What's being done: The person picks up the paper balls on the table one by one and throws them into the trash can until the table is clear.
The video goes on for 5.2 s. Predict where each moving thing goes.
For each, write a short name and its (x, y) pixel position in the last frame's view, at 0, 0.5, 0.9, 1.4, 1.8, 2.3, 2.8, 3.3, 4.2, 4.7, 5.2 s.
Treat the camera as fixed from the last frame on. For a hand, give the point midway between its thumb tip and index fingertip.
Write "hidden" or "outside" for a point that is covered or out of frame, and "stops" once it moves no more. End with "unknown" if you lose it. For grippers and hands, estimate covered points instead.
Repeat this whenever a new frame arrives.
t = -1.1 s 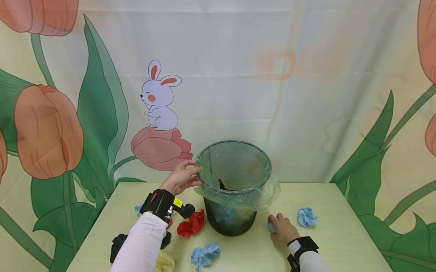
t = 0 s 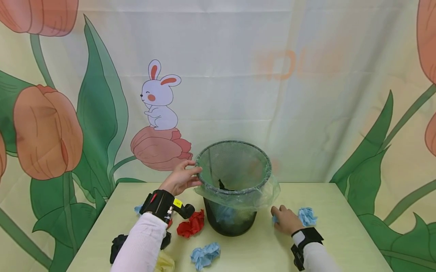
crumpled blue paper ball: (275, 219) (277, 205) (281, 196) (282, 185) (282, 177) (281, 165) (277, 157) (269, 153) (252, 152) (246, 156) (245, 176)
right hand: (263, 210) (265, 197) (267, 187) (267, 179) (268, 172) (268, 162) (263, 154) (256, 151) (240, 151) (235, 154) (234, 155)

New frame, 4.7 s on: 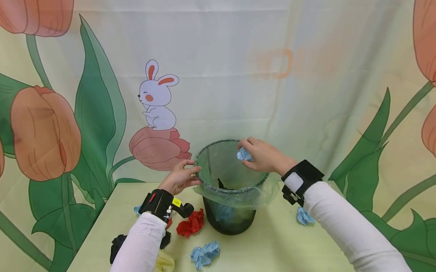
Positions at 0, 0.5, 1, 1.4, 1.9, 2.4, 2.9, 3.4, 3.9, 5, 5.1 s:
crumpled blue paper ball: (245, 155) (244, 175) hidden hidden hidden hidden hidden hidden hidden hidden hidden
crumpled blue paper ball: (305, 216) (305, 216) (305, 216) (305, 216) (305, 216) (305, 216) (305, 216) (305, 216) (305, 216) (298, 222) (297, 223)
right hand: (233, 153) (233, 154) (237, 154) (249, 153) (260, 152) (270, 159) (276, 169) (281, 182) (283, 193) (280, 213) (280, 214)

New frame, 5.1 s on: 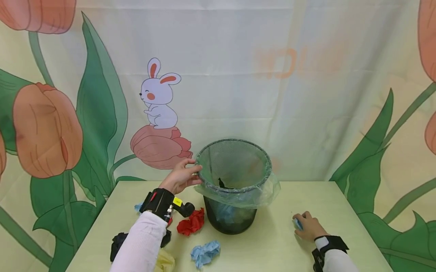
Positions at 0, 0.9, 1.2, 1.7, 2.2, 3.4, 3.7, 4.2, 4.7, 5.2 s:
crumpled blue paper ball: (298, 224) (297, 225) (296, 219) (294, 197) (290, 183) (281, 156) (277, 152) (269, 151) (258, 154) (252, 154)
right hand: (280, 215) (282, 217) (281, 211) (280, 191) (276, 178) (267, 153) (263, 150) (255, 149) (244, 151) (239, 153)

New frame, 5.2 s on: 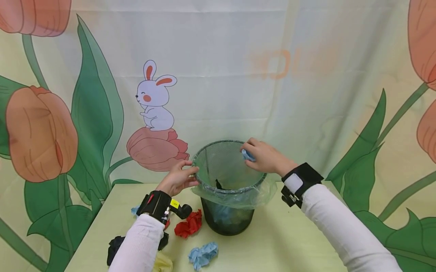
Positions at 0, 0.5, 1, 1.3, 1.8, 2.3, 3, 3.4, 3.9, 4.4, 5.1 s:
left hand: (194, 162) (194, 162) (194, 162) (194, 162) (194, 161) (194, 161) (194, 162) (194, 161) (196, 161) (191, 158) (179, 160)
right hand: (235, 154) (232, 152) (231, 153) (235, 152) (248, 149) (254, 152) (253, 154) (255, 159) stops

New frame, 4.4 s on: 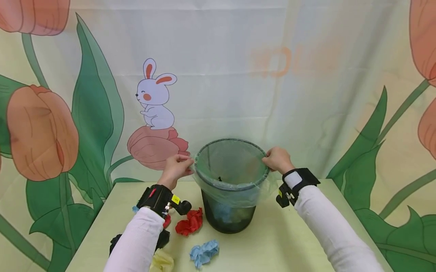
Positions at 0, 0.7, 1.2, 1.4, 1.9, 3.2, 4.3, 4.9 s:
crumpled blue paper ball: (204, 253) (204, 253) (204, 253) (204, 253) (204, 253) (211, 250) (210, 249) (210, 242)
left hand: (191, 157) (179, 159) (183, 174) (188, 183) (201, 202) (212, 240) (206, 238) (207, 231)

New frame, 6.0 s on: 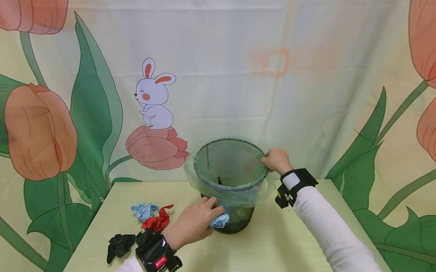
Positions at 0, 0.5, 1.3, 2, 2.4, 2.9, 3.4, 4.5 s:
crumpled blue paper ball: (219, 221) (219, 208) (229, 179) (232, 161) (234, 160) (234, 158) (234, 159) hidden
left hand: (213, 212) (215, 200) (224, 175) (226, 160) (227, 158) (228, 156) (230, 156) (225, 161)

